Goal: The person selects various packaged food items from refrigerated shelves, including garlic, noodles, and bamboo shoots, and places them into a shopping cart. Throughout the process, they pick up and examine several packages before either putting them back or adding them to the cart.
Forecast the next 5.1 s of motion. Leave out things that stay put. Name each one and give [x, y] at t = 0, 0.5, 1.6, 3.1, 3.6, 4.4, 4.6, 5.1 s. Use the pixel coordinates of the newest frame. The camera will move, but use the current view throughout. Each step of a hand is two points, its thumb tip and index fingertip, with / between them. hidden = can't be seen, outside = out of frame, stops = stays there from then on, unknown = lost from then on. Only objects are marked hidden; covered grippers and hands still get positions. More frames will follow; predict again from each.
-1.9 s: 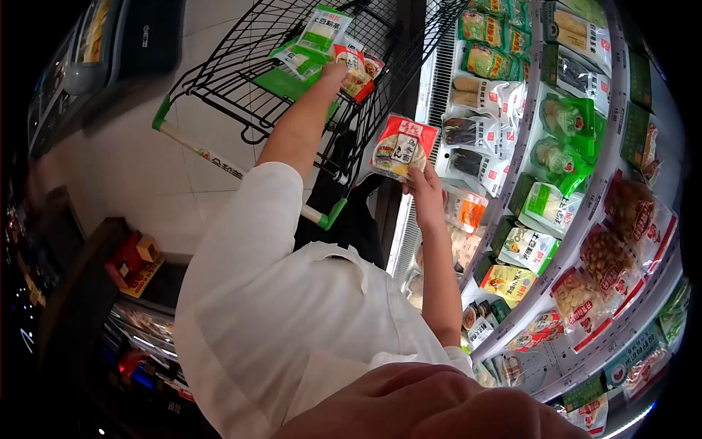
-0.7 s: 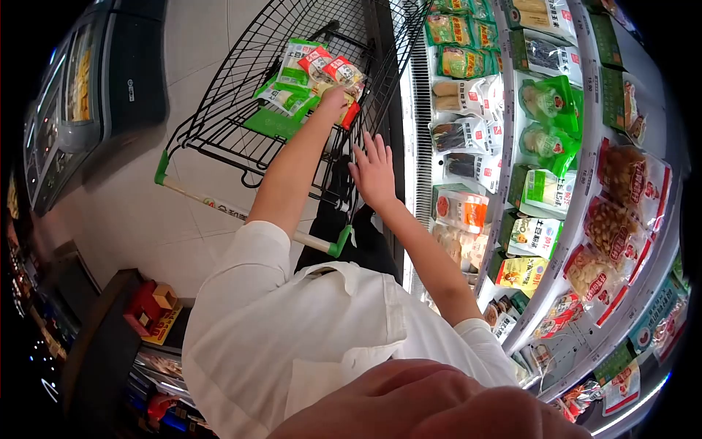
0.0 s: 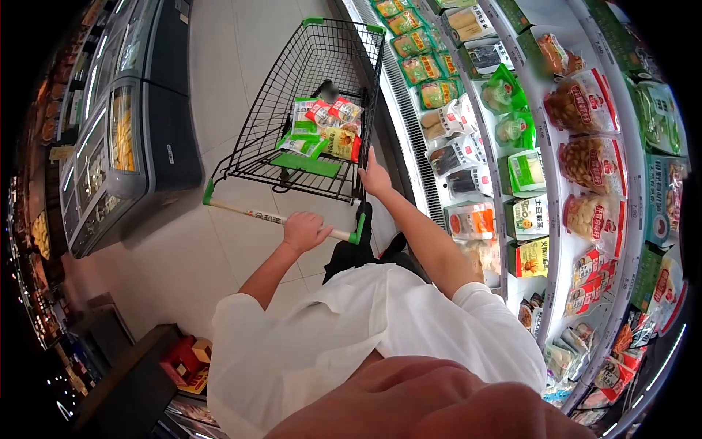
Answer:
black wire shopping cart with green trim: [307, 126] [315, 113] [314, 75] [314, 75] [314, 75] [312, 63] stops
red-trimmed pouch of brown garlic cloves: [592, 167] [592, 167] [582, 160] [283, 63] [316, 43] [332, 40] stops
red-trimmed pouch of white garlic cloves: [593, 221] [593, 221] [588, 220] [349, 49] [343, 47] [347, 51] stops
left hand: [328, 234]/[319, 228] [375, 193]/[351, 187] [620, 173]/[617, 151] [268, 45]/[268, 53] [311, 35]/[312, 43] [297, 112]/[297, 108] [289, 137]/[289, 125] [297, 139]/[295, 114]
right hand: [358, 171]/[374, 146] [406, 203]/[410, 187] [610, 253]/[608, 244] [345, 24]/[352, 30] [341, 38]/[346, 42] [376, 109]/[378, 103] [371, 122]/[377, 118] [383, 110]/[387, 116]

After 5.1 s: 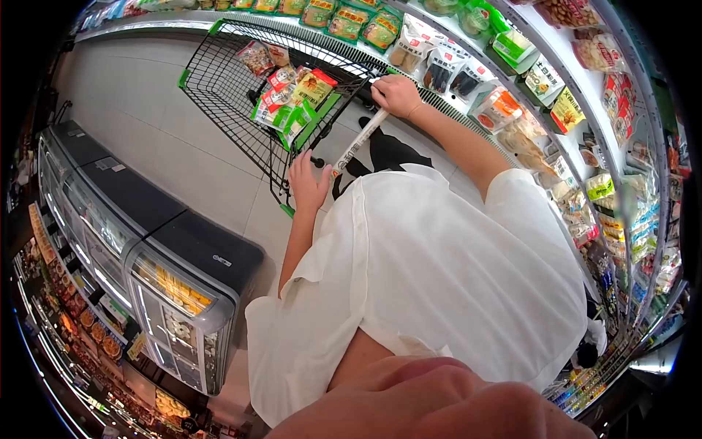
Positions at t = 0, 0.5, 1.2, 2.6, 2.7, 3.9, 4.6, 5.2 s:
black wire shopping cart with green trim: [280, 104] [285, 92] [290, 86] [312, 120] [319, 121] [388, 200] [399, 192] [403, 201]
left hand: [330, 168]/[309, 151] [343, 162]/[320, 141] [347, 152]/[325, 134] [371, 198]/[356, 185] [380, 204]/[365, 192] [449, 249]/[433, 238] [468, 216]/[455, 210] [528, 139]/[526, 136]
right hand: [373, 90]/[380, 91] [368, 132]/[365, 93] [360, 117]/[366, 87] [412, 164]/[399, 133] [422, 172]/[410, 143] [452, 287]/[442, 280] [551, 167]/[553, 160] [546, 175]/[547, 177]

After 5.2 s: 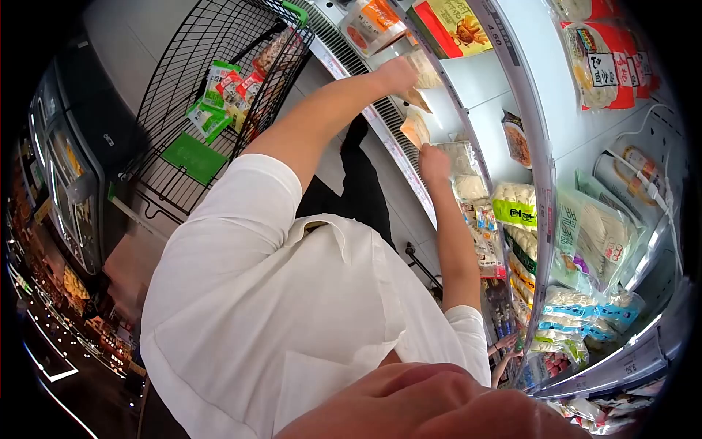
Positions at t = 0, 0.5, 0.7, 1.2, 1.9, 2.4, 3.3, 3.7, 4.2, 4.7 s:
black wire shopping cart with green trim: [214, 104] [214, 104] [214, 104] [214, 104] [214, 104] [215, 120] [200, 111] [201, 111] [205, 115] [207, 112]
pale beige bamboo shoot pack: [412, 93] [298, 65] [224, 53] [232, 40] [189, 59] stops
yellow-orange bamboo shoot pack: [416, 130] [380, 152] [326, 121] [250, 57] [207, 58] stops
orange and white food pouch: [373, 24] [373, 24] [373, 24] [373, 24] [373, 24] [373, 24] [373, 24] [381, 38] [388, 46] [394, 57]
left hand: [401, 83]/[401, 80] [223, 95]/[229, 88] [163, 91]/[166, 85] [197, 53]/[199, 54] [196, 90]/[190, 80] [244, 146]/[242, 132] [222, 103]/[224, 100] [219, 115]/[219, 111] [217, 117]/[219, 115] [218, 111]/[216, 119]
right hand: [423, 149]/[425, 154] [362, 152]/[378, 166] [288, 135]/[308, 147] [209, 57]/[225, 61] [215, 79]/[225, 77] [241, 82]/[256, 77] [334, 31]/[353, 15] [395, 28]/[408, 14] [404, 51]/[407, 32] [407, 63]/[413, 43]

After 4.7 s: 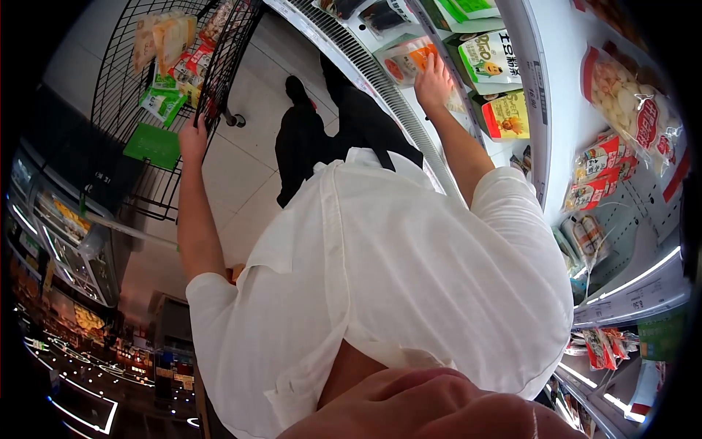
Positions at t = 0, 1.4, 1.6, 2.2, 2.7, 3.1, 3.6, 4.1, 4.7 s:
black wire shopping cart with green trim: [170, 99] [165, 89] [165, 90] [165, 90] [165, 90] [165, 90] [165, 90] [165, 90] [156, 90]
orange and white food pouch: [408, 61] [420, 72] [418, 70] [413, 62] [259, 20] [119, 23] [143, 4] hidden hidden
white corn cob pack: hidden outside outside outside outside [96, 28] [136, 22] [94, 49] [94, 49]
left hand: [203, 113]/[199, 120] [198, 88]/[180, 77] [236, 42]/[221, 21] outside outside/[178, 0] [117, 18]/[122, 23] [147, 15]/[154, 16] [152, 128]/[150, 122] [182, 144]/[184, 148]
right hand: [421, 72]/[433, 54] [417, 95]/[421, 94] [416, 98]/[420, 99] [407, 94]/[415, 102] [317, 45]/[341, 55] [148, 17]/[174, 14] outside [182, 10]/[183, 3] [283, 53]/[288, 41]

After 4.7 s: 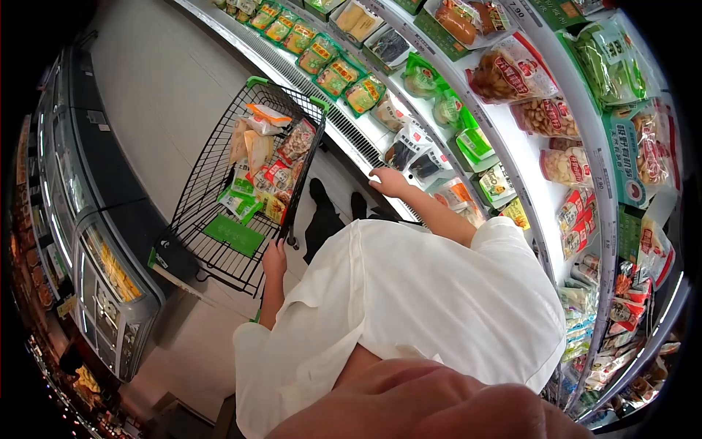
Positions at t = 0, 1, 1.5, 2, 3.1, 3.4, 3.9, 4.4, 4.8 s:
black wire shopping cart with green trim: [247, 192] [224, 171] [213, 159] [208, 149] [212, 163] stops
red-trimmed pouch of dark pickled garlic bulbs: [511, 71] [511, 71] [511, 71] [511, 71] [491, 106] [491, 111] [404, 109] [234, 93] [229, 93]
small clear pack of brown food: [457, 21] [457, 21] [457, 21] [457, 21] [463, 43] [477, 33] [352, 36] [200, 144] [210, 134]
left hand: [282, 239]/[278, 244] [262, 198]/[260, 203] [243, 177]/[242, 183] [241, 164]/[227, 168] [456, 49]/[464, 31] [483, 40]/[484, 27] [351, 57]/[336, 24] [187, 151]/[197, 137] [209, 132]/[214, 130]
right hand: [371, 184]/[372, 177] [397, 209]/[400, 202] [391, 218]/[395, 212] [468, 170]/[479, 160] [502, 115]/[502, 106] [510, 116]/[511, 107] [389, 102]/[385, 96] [203, 89]/[209, 90] [202, 91]/[211, 90]

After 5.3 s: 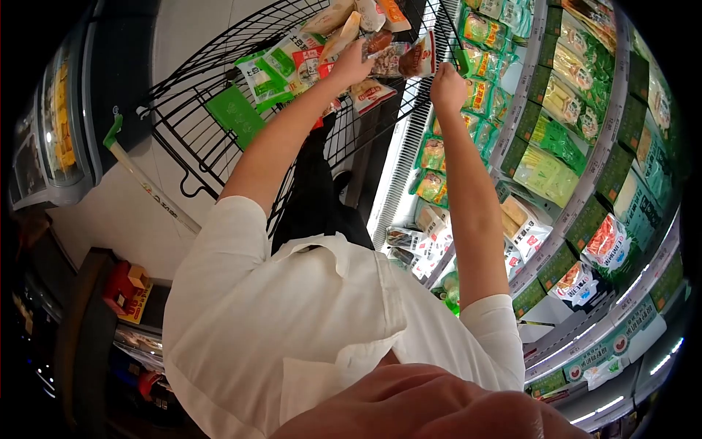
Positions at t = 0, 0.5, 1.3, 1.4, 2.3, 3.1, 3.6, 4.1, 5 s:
black wire shopping cart with green trim: [280, 93] [292, 90] [307, 127] [306, 127] [341, 119] [354, 12] outside outside [598, 11]
red-trimmed pouch of dark pickled garlic bulbs: [418, 57] [390, 61] stops
left hand: [374, 59]/[363, 39] [281, 197]/[274, 173] [255, 268]/[247, 265] [256, 267]/[248, 263] [339, 249]/[338, 222] [285, 143]/[260, 117] [319, 74]/[288, 55] [322, 10]/[295, 2] [628, 237]/[629, 227]
right hand: [438, 67]/[439, 73] [376, 187]/[384, 177] [358, 255]/[358, 252] [358, 255]/[357, 251] [357, 241]/[358, 236] [337, 218]/[342, 212] [402, 131]/[449, 119] [484, 146]/[495, 135] [575, 303]/[568, 299]

